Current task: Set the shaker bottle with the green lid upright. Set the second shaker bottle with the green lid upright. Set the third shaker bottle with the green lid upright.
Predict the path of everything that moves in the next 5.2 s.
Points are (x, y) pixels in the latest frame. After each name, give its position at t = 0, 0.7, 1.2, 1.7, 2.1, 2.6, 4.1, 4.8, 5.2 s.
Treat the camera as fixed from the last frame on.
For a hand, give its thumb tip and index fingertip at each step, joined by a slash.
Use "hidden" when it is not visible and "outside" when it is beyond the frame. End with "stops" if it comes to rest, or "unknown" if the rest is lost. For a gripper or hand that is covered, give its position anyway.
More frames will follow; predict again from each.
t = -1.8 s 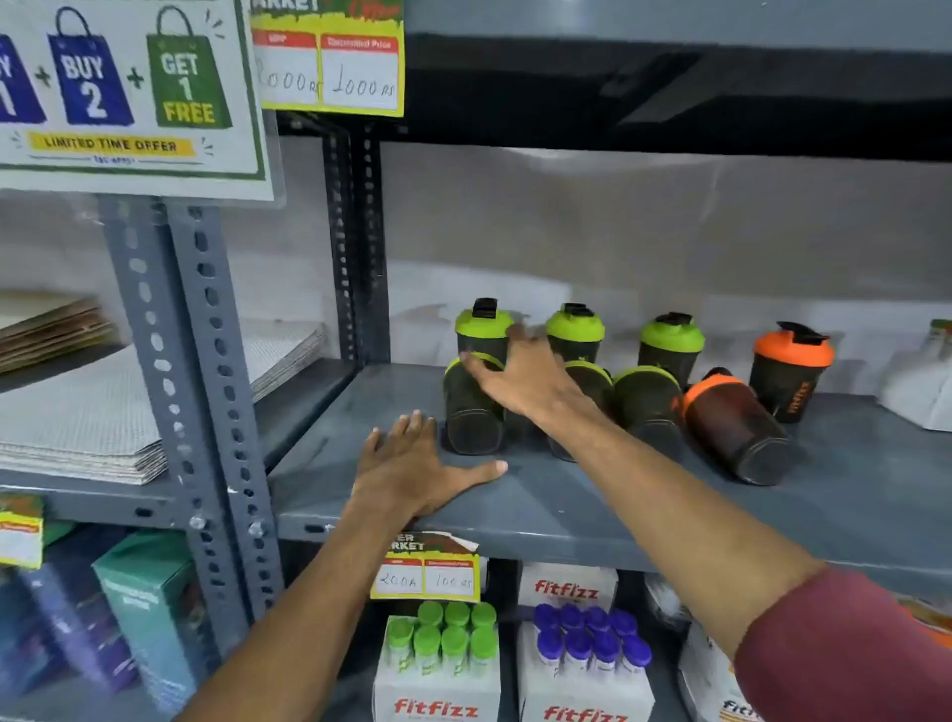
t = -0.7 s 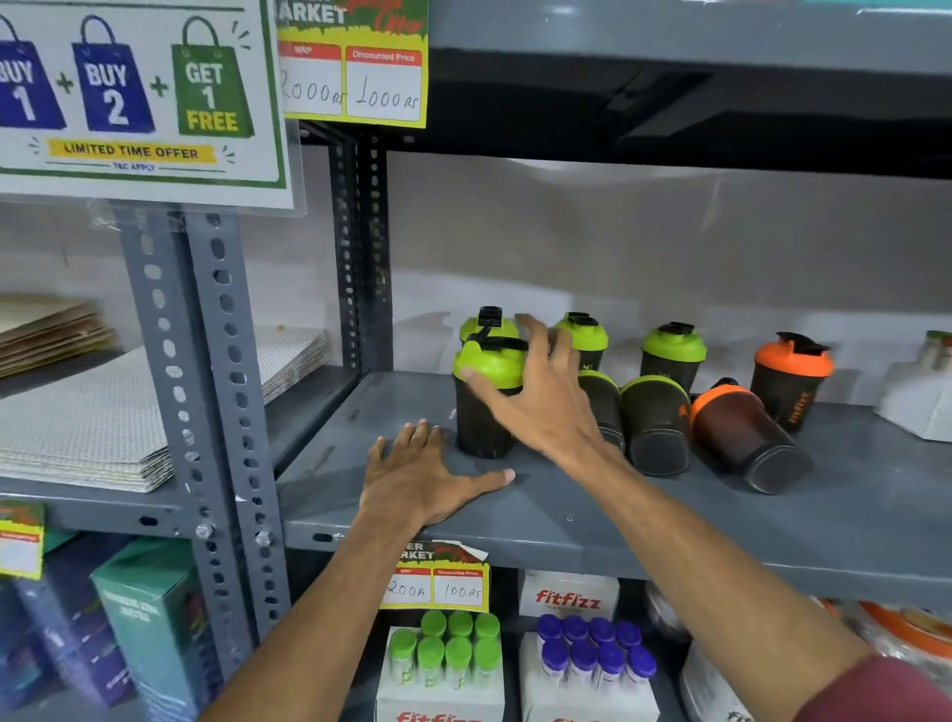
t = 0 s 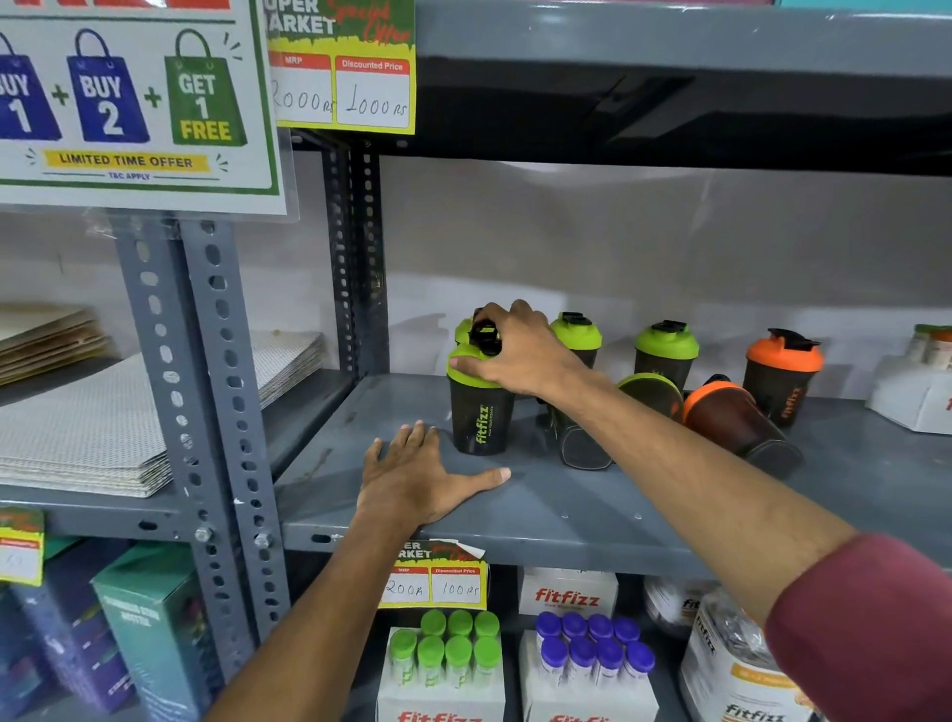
black shaker bottle with green lid: (582, 429) (595, 425) (587, 420) (582, 402) (585, 403) (586, 400) stops
black shaker bottle with green lid: (650, 402) (650, 402) (650, 402) (650, 402) (650, 402) (650, 402) (660, 402) (657, 407) (669, 406)
left hand: (506, 470)/(435, 426) (578, 503)/(486, 458) (573, 493)/(494, 455) (574, 491)/(496, 461) (572, 492)/(496, 460) (569, 490)/(496, 458) (641, 493)/(583, 456) stops
right hand: (455, 362)/(477, 326) (559, 359)/(595, 332) (549, 395)/(572, 366) (562, 399)/(576, 344) (563, 372)/(581, 339) (574, 357)/(569, 343) (638, 413)/(653, 333) (656, 356)/(661, 340) (681, 357)/(664, 340)

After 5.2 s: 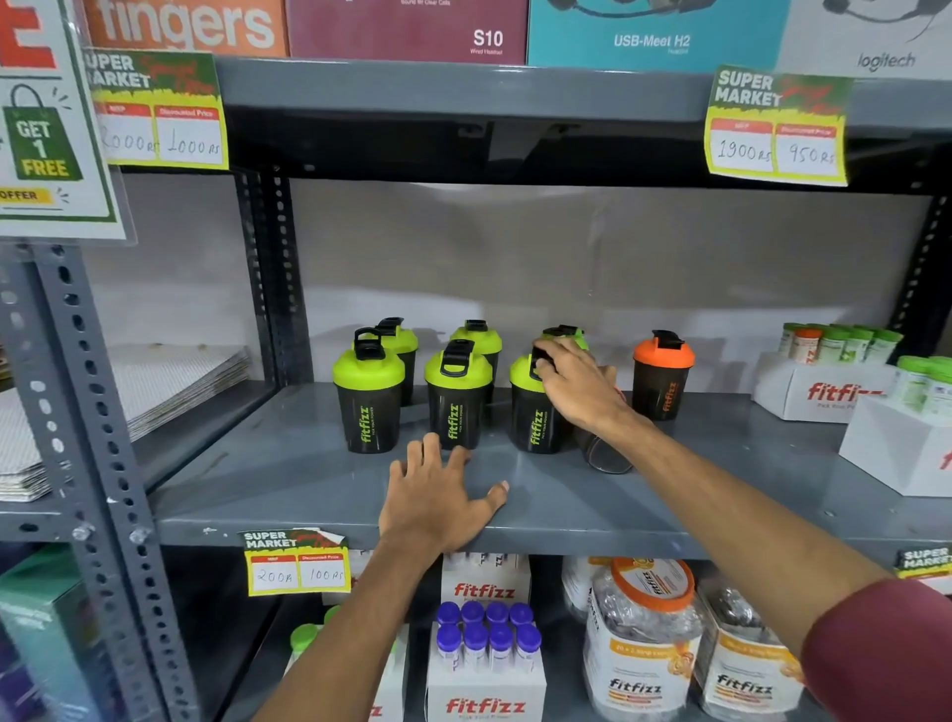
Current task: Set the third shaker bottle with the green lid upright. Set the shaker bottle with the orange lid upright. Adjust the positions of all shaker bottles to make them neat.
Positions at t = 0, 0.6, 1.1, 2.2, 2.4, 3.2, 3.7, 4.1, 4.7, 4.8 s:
black shaker bottle with green lid: (537, 402) (544, 401) (544, 401) (544, 401) (544, 401) (544, 401) (544, 398) (541, 395) (570, 398) (572, 398)
black shaker bottle with orange lid: (602, 441) (614, 425) (669, 405) (665, 406) (665, 407) (669, 406) (667, 401) (666, 401) (680, 402) (681, 402)
left hand: (500, 480)/(464, 449) (504, 484)/(464, 454) (504, 484)/(466, 454) (507, 484)/(465, 450) (507, 483)/(465, 451) (503, 480)/(484, 469) (576, 440)/(501, 423) (574, 426)/(502, 420) (614, 430)/(526, 416) (613, 429)/(524, 422)
right hand: (542, 357)/(536, 342) (586, 408)/(627, 392) (650, 445)/(693, 375) (677, 352)/(666, 326) (681, 360)/(662, 325) (750, 356)/(728, 354) (623, 424)/(700, 408) (631, 428)/(695, 414) (643, 437)/(720, 417) (638, 440)/(725, 419)

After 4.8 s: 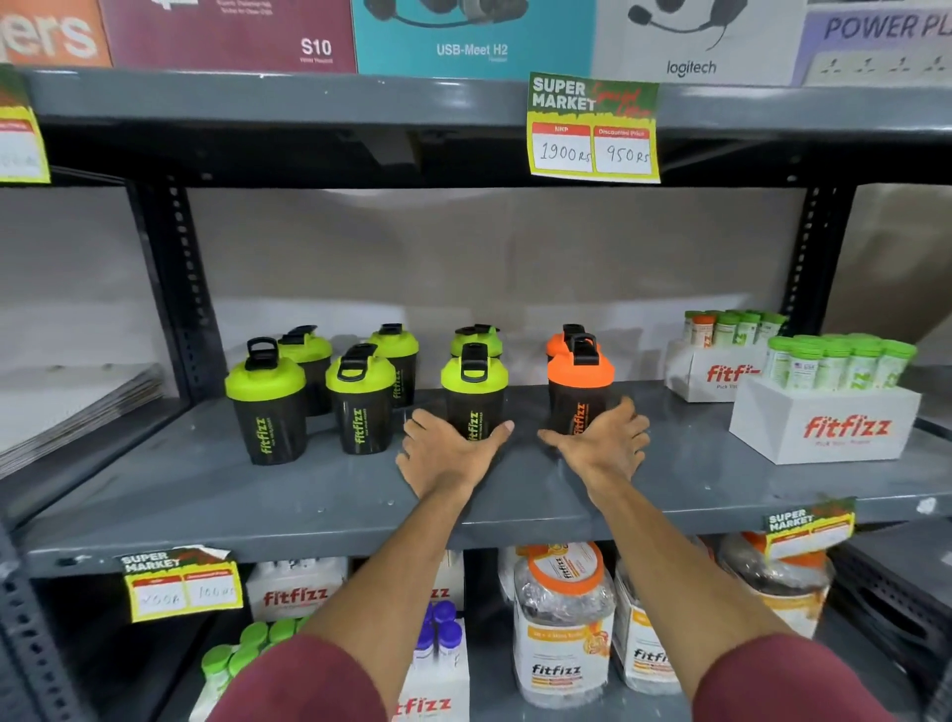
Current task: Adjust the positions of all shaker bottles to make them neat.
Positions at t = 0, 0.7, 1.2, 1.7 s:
left hand: (511, 422)/(431, 422) (298, 422)/(214, 425) (309, 428)/(241, 427) (305, 430)/(241, 425)
right hand: (541, 431)/(621, 405) (328, 443)/(386, 401) (328, 423)/(403, 399) (344, 433)/(418, 408)

